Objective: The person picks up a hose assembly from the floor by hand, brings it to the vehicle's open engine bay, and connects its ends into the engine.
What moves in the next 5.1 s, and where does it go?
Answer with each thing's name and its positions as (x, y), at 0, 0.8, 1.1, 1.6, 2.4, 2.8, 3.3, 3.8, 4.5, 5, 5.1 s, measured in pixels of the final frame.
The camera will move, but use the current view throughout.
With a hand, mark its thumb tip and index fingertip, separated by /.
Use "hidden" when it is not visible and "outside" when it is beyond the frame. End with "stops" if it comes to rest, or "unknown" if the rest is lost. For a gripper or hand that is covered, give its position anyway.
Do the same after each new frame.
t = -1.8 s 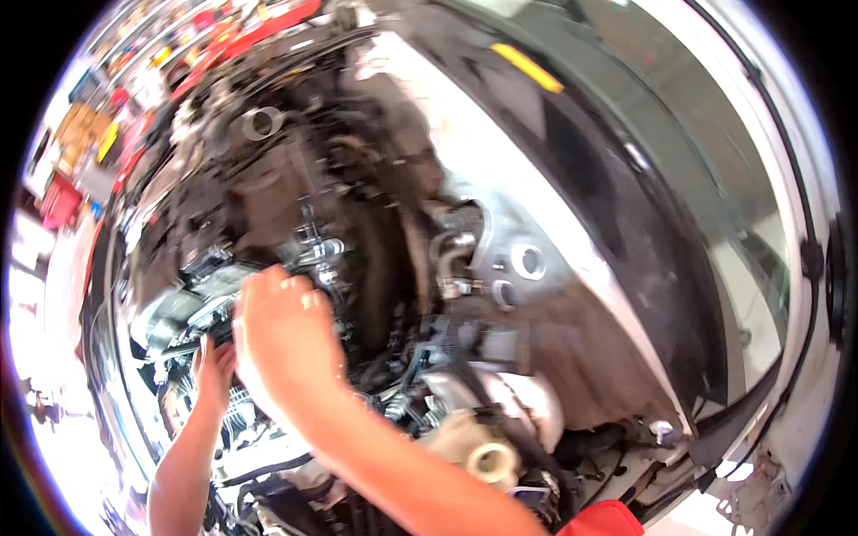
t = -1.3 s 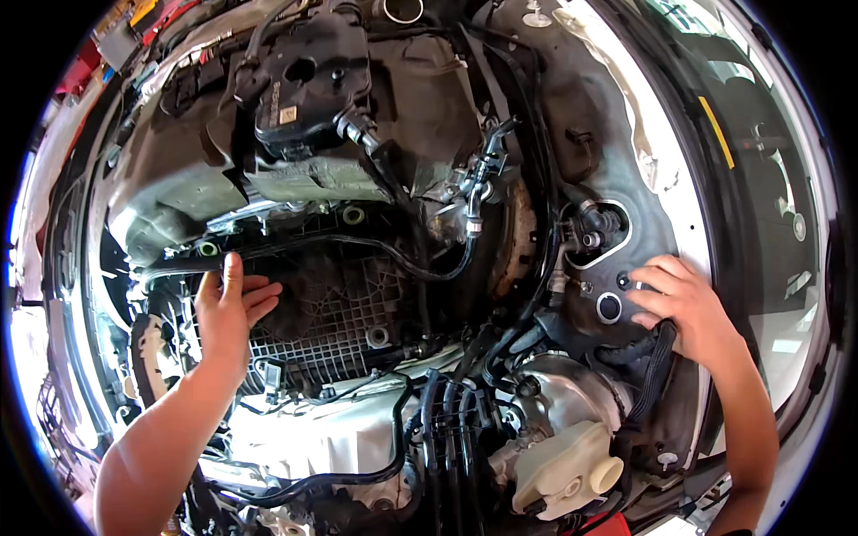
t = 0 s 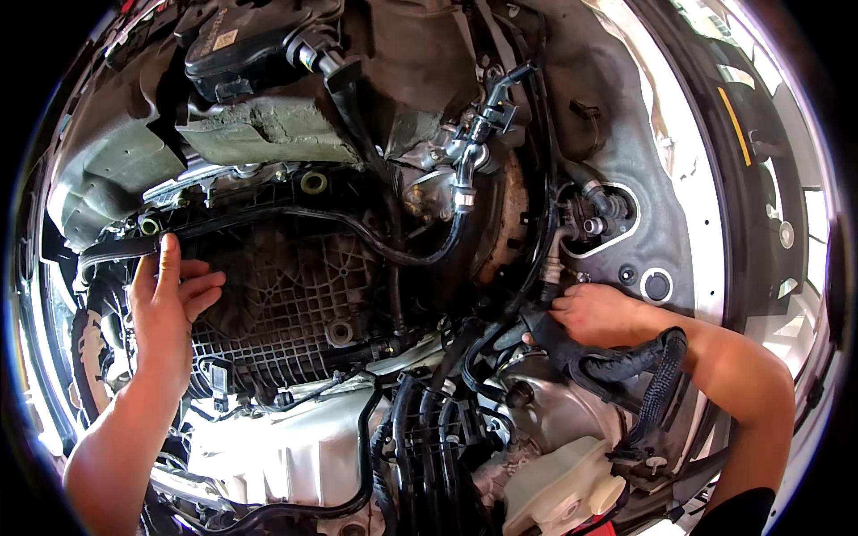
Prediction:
long black hose assembly with valve end: (308, 212) (331, 230) (214, 320) (214, 320) (214, 320) (214, 320) (214, 320) (243, 237) (295, 192) (276, 192) (275, 195)
black and yellow reservoir cap: hidden (679, 320) (611, 453) (602, 451) (603, 464) (604, 448) (587, 444) hidden hidden hidden hidden
left hand: (173, 234)/(187, 251) (189, 213)/(198, 230) (159, 273)/(174, 258) unknown
right hand: (576, 334)/(577, 326) (691, 341)/(696, 316) (636, 449)/(627, 428) (607, 454)/(613, 430) (609, 482)/(638, 426) (581, 480)/(615, 431) (580, 458)/(610, 431) (465, 231)/(497, 224) (502, 212)/(521, 216) (478, 215)/(495, 216) (476, 214)/(489, 215)

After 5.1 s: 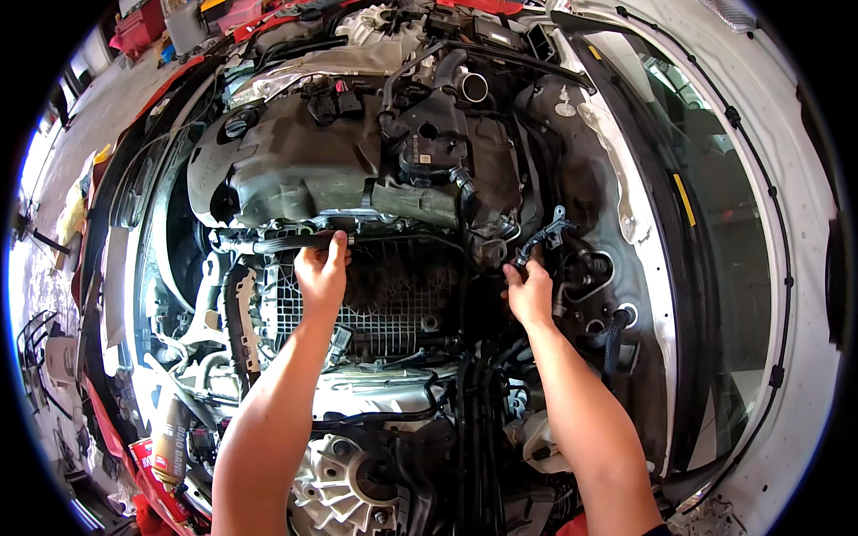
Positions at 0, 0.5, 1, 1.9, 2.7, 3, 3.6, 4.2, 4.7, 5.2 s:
long black hose assembly with valve end: (405, 237) (393, 235) (411, 238) (422, 230) (408, 252) (402, 254) (391, 248) (353, 240) (359, 250) (395, 254)
left hand: (341, 233)/(341, 237) (329, 229)/(330, 236) (350, 233)/(348, 240) (362, 208)/(355, 204) (318, 232)/(317, 247) (319, 239)/(317, 262) (314, 238)/(309, 266) (293, 225)/(291, 248) (280, 229)/(281, 240) (300, 241)/(302, 249)
right hand: (507, 268)/(514, 269) (502, 268)/(508, 269) (509, 282)/(507, 285) (493, 280)/(488, 285) (503, 275)/(507, 277) (499, 275)/(501, 274) (493, 259)/(495, 271) (495, 235)/(490, 251) (511, 229)/(495, 245) (531, 219)/(542, 213)

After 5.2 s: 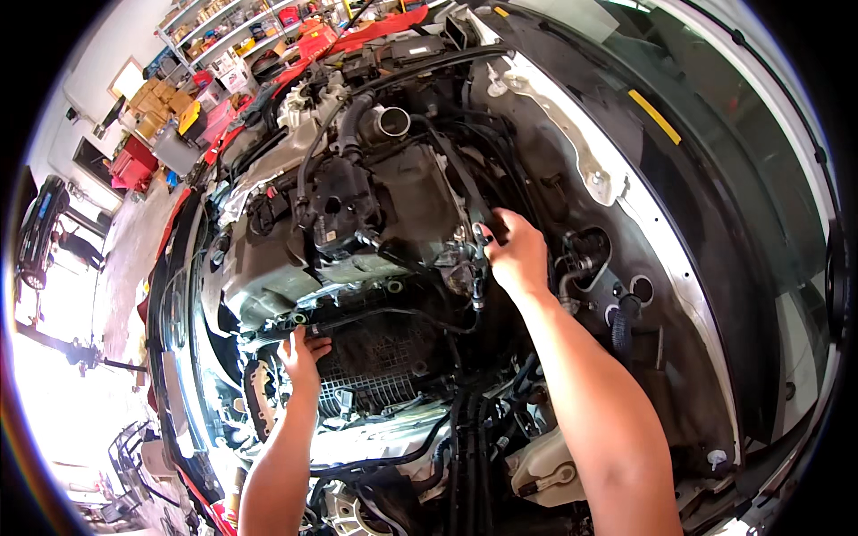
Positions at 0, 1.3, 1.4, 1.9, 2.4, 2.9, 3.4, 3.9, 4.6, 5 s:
long black hose assembly with valve end: (375, 312) (376, 320) (376, 319) (388, 302) (395, 318) (406, 289) (419, 297) (416, 298) (391, 312) (380, 314)
black wiring harness with plastic channel: (257, 413) (257, 413) (257, 413) (257, 413) (257, 413) (257, 413) (301, 406) (269, 430) (273, 420) (273, 420)
left hand: (298, 327)/(305, 332) (295, 325)/(301, 333) (299, 325)/(306, 332) (316, 312)/(327, 319) (344, 321)/(356, 329) (239, 367)/(238, 356) (260, 369)/(268, 361) (298, 504)/(274, 479) outside outside
right hand: (485, 229)/(500, 215) (470, 239)/(481, 220) (475, 241)/(485, 220) (527, 232)/(509, 251) (549, 219)/(539, 225) (566, 216)/(546, 218) (534, 214)/(520, 234) (526, 216)/(519, 229) (473, 260)/(479, 225) (462, 264)/(474, 227)

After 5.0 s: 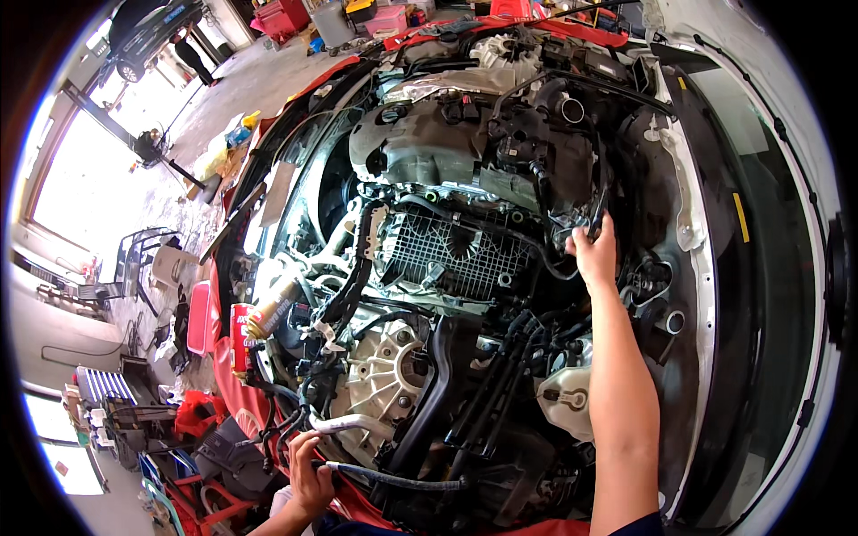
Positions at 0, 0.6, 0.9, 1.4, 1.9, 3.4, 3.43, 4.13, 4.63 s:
long black hose assembly with valve end: (499, 229) (499, 205) (505, 215) (512, 213) (510, 218) (528, 212) (527, 217) (511, 247) (512, 246)
short black breather hose with elbow connector: (546, 228) (546, 228) (546, 228) (546, 228) (546, 228) (546, 228) (546, 228) (546, 229) (544, 246)
left hand: (325, 464)/(316, 440) (440, 201)/(438, 217) (450, 193)/(451, 202) (464, 198)/(455, 198) (463, 197)/(454, 198) (472, 196)/(473, 196) (474, 200)/(475, 200) (463, 220)/(464, 224) (460, 218)/(461, 222)
right hand: (577, 230)/(595, 213) (602, 218)/(615, 209) (591, 224)/(605, 215) (592, 225)/(610, 215) (588, 236)/(596, 241) (632, 231)/(663, 220) (635, 225)/(666, 212) (536, 173)/(557, 179) (552, 201)/(577, 211)

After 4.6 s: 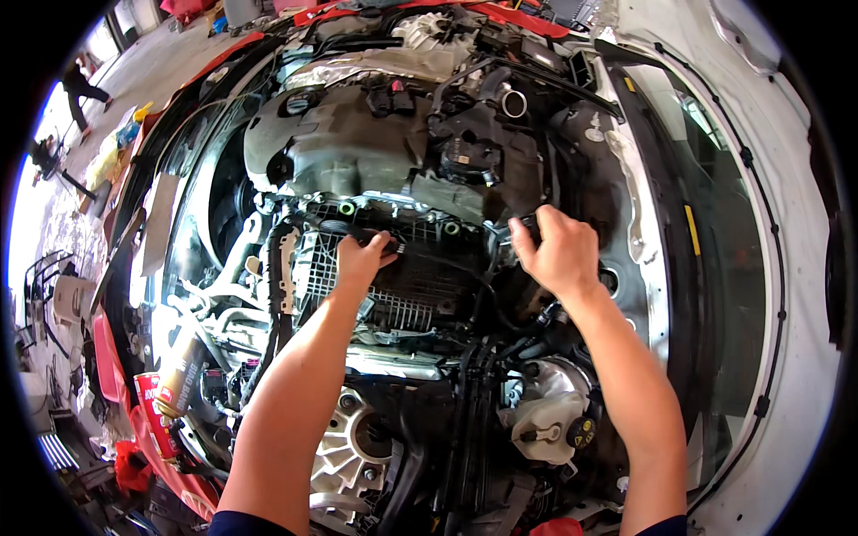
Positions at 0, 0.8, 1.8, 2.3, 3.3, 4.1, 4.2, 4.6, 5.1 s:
long black hose assembly with valve end: (449, 263) (292, 348) (426, 234) (430, 235) (430, 224) (439, 234) (428, 231) stops
short black breather hose with elbow connector: (493, 268) (516, 328) (511, 355) stops
left hand: (385, 233)/(385, 236) (97, 320)/(83, 320) (369, 197)/(358, 203) (362, 209)/(357, 213) (364, 212)/(363, 220) (384, 218)/(377, 223) (378, 213)/(372, 218) (379, 215)/(371, 218) (385, 220)/(370, 217)
right hand: (514, 224)/(542, 234) (495, 390)/(521, 375) (522, 269)/(532, 263) (526, 267)/(525, 263) (522, 275)/(524, 270) (529, 271)/(535, 280) (523, 273)/(525, 276) (524, 275)/(529, 268) (523, 276)/(522, 262)

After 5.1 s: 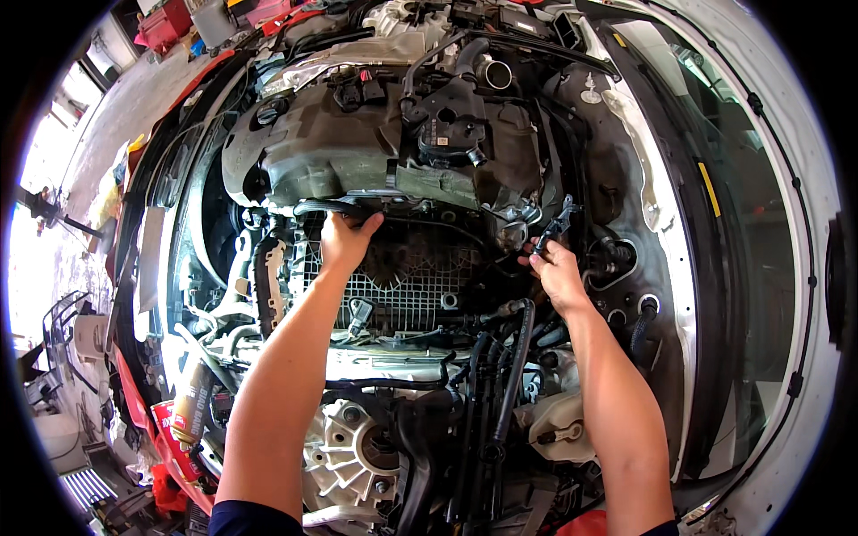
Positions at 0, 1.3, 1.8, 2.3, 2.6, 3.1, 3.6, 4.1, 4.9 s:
long black hose assembly with valve end: (429, 221) (436, 220) (437, 218) (437, 218) (439, 221) (445, 219) (446, 217) (443, 217) (473, 232)
left hand: (378, 216)/(363, 215) (374, 212)/(365, 215) (374, 212)/(363, 217) (374, 213)/(363, 217) (373, 211)/(364, 216) (370, 210)/(361, 215) (370, 212)/(361, 216) (369, 213)/(360, 217) (548, 209)/(563, 183)
right hand: (533, 258)/(530, 243) (542, 243)/(546, 229) (543, 242)/(544, 230) (545, 240)/(540, 232) (544, 241)/(542, 232) (540, 239)/(541, 230) (544, 241)/(548, 228) (541, 234)/(542, 228) (527, 243)/(535, 239)

